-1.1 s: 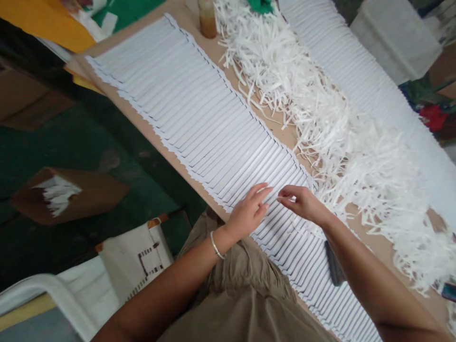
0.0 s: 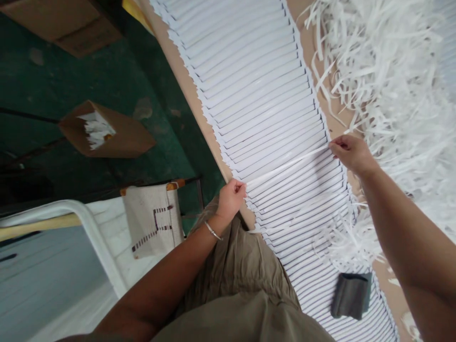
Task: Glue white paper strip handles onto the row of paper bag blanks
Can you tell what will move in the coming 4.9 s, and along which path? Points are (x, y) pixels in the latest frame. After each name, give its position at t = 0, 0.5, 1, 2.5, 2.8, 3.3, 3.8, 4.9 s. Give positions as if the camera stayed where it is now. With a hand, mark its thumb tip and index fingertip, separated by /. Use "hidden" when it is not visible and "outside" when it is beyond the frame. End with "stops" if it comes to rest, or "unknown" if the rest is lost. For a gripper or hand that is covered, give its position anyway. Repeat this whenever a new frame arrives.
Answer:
white paper strip: (288, 165) (286, 160) (282, 159) (280, 159) (282, 160) (283, 159) (279, 166) hidden
white paper strip: hidden hidden hidden hidden hidden hidden (353, 166) (282, 186)
left hand: (245, 186)/(244, 191) (243, 182)/(243, 187) (244, 181)/(242, 186) (245, 181)/(242, 185) (244, 181)/(243, 185) (245, 180)/(242, 186) (244, 188)/(242, 187) (256, 188)/(255, 195)
right hand: (330, 147)/(331, 148) (327, 139)/(328, 140) (324, 135)/(324, 138) (322, 135)/(323, 137) (321, 136)/(323, 138) (326, 134)/(329, 134) (355, 164)/(351, 160) (310, 177)/(304, 176)

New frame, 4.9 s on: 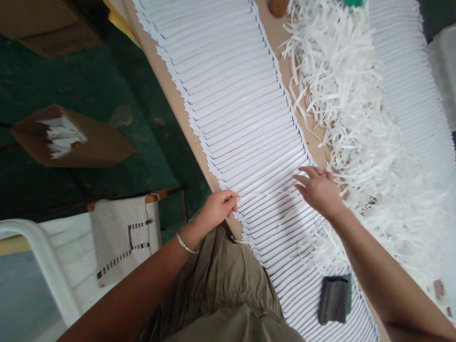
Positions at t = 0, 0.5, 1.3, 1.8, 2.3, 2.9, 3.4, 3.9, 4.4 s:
white paper strip: (267, 195) (257, 189) (264, 176) (267, 166) (267, 162) (264, 162) (267, 162) (265, 169) hidden
white paper strip: hidden hidden hidden hidden hidden hidden hidden (301, 188) (264, 208)
left hand: (243, 198)/(241, 205) (219, 195)/(219, 198) (228, 191)/(225, 195) (228, 186)/(227, 190) (228, 185)/(227, 189) (230, 184)/(227, 189) (229, 183)/(226, 188) (232, 194)/(231, 191) (257, 206)/(252, 213)
right hand: (291, 186)/(287, 185) (286, 183)/(286, 186) (299, 167)/(304, 169) (303, 151)/(305, 153) (302, 142)/(305, 144) (299, 141)/(300, 144) (304, 142)/(305, 143) (303, 181)/(300, 179) (255, 211)/(250, 204)

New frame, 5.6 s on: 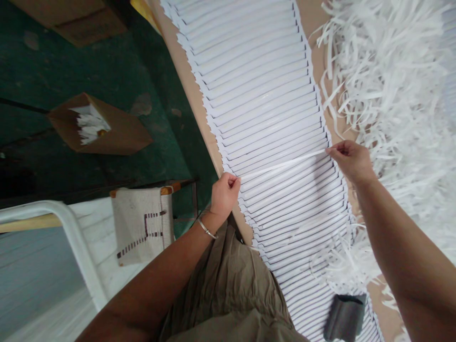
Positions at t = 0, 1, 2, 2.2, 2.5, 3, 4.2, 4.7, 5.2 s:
white paper strip: (283, 164) (280, 161) (278, 175) hidden hidden hidden hidden hidden hidden
white paper strip: hidden hidden hidden hidden (288, 228) (273, 207) (285, 158) (284, 156) (279, 156)
left hand: (239, 180)/(237, 184) (240, 177)/(236, 183) (225, 190)/(222, 183) (237, 202)/(236, 197) (272, 216)/(271, 225) (256, 206)/(254, 209) (239, 174)/(238, 178) stops
right hand: (328, 151)/(330, 152) (326, 142)/(327, 144) (330, 202)/(329, 204) (306, 235)/(301, 228) (289, 228)/(287, 230) (284, 206)/(284, 211) unknown

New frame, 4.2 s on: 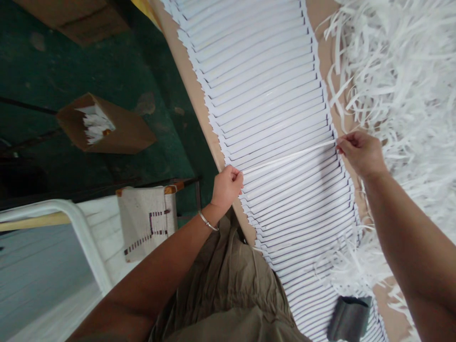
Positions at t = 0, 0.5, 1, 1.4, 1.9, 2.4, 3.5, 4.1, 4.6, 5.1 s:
white paper strip: hidden hidden hidden hidden (347, 191) (293, 214) (285, 158) (285, 151) (282, 151) (279, 150)
left hand: (242, 174)/(240, 179) (242, 174)/(240, 178) (242, 173)/(240, 177) (240, 174)/(236, 174) (274, 198)/(278, 195) (263, 206)/(260, 211) (236, 171)/(233, 178) stops

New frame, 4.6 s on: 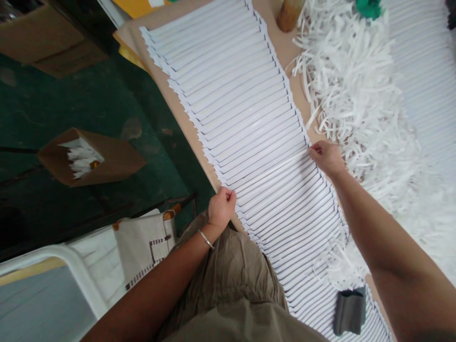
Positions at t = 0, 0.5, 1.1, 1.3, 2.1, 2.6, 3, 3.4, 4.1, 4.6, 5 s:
white paper strip: hidden hidden (314, 113) (313, 116) (272, 211) (269, 183) (272, 174) (272, 167) (268, 165) (266, 166) (262, 166)
left hand: (234, 193)/(232, 198) (234, 192)/(232, 197) (231, 192)/(228, 194) (228, 192)/(226, 192) (243, 211)/(246, 214) (229, 196)/(229, 201) (230, 192)/(230, 198) (230, 189)/(230, 194) (232, 187)/(229, 192) (232, 186)/(227, 191) (225, 190)/(222, 188)
right hand: (310, 151)/(310, 151) (307, 149)/(306, 149) (309, 125)/(310, 126) (311, 123)/(309, 125) (303, 212)/(299, 216) (309, 172)/(312, 176) (313, 159)/(314, 161) (312, 149)/(313, 150) (305, 144)/(305, 145) (303, 145)/(304, 145) (307, 123)/(309, 119)

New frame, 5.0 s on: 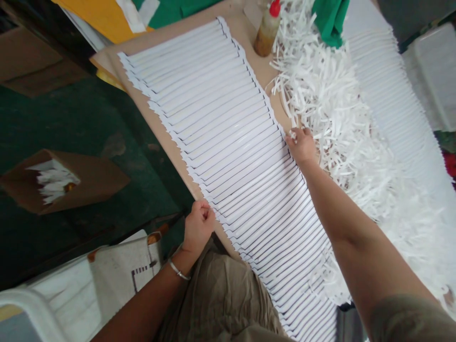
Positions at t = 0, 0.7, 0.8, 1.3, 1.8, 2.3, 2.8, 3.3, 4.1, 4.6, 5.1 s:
white paper strip: (292, 135) (265, 228) (261, 233) (249, 214) (252, 185) (253, 177) (251, 176) (251, 175) (248, 177) hidden hidden
white paper strip: (294, 136) (290, 181) (290, 181) (290, 181) (290, 181) (290, 181) (290, 181) (290, 181) (292, 189) (257, 224) (249, 198)
left hand: (212, 211)/(209, 209) (258, 236)/(263, 232) (256, 239)/(258, 244) (216, 221)/(212, 229) (213, 208)/(214, 214) (216, 203)/(215, 207) (217, 201)/(215, 206) (216, 201)/(215, 206) (217, 210)/(219, 206) (237, 230)/(239, 235) (213, 214)/(215, 218)
right hand: (289, 138)/(291, 133) (263, 237)/(260, 229) (254, 243)/(254, 236) (284, 206)/(286, 208) (291, 165)/(294, 168) (290, 154)/(292, 155) (287, 151)/(287, 152) (285, 151)/(286, 152) (285, 195)/(286, 198) (264, 227)/(265, 228) (282, 187)/(285, 188)

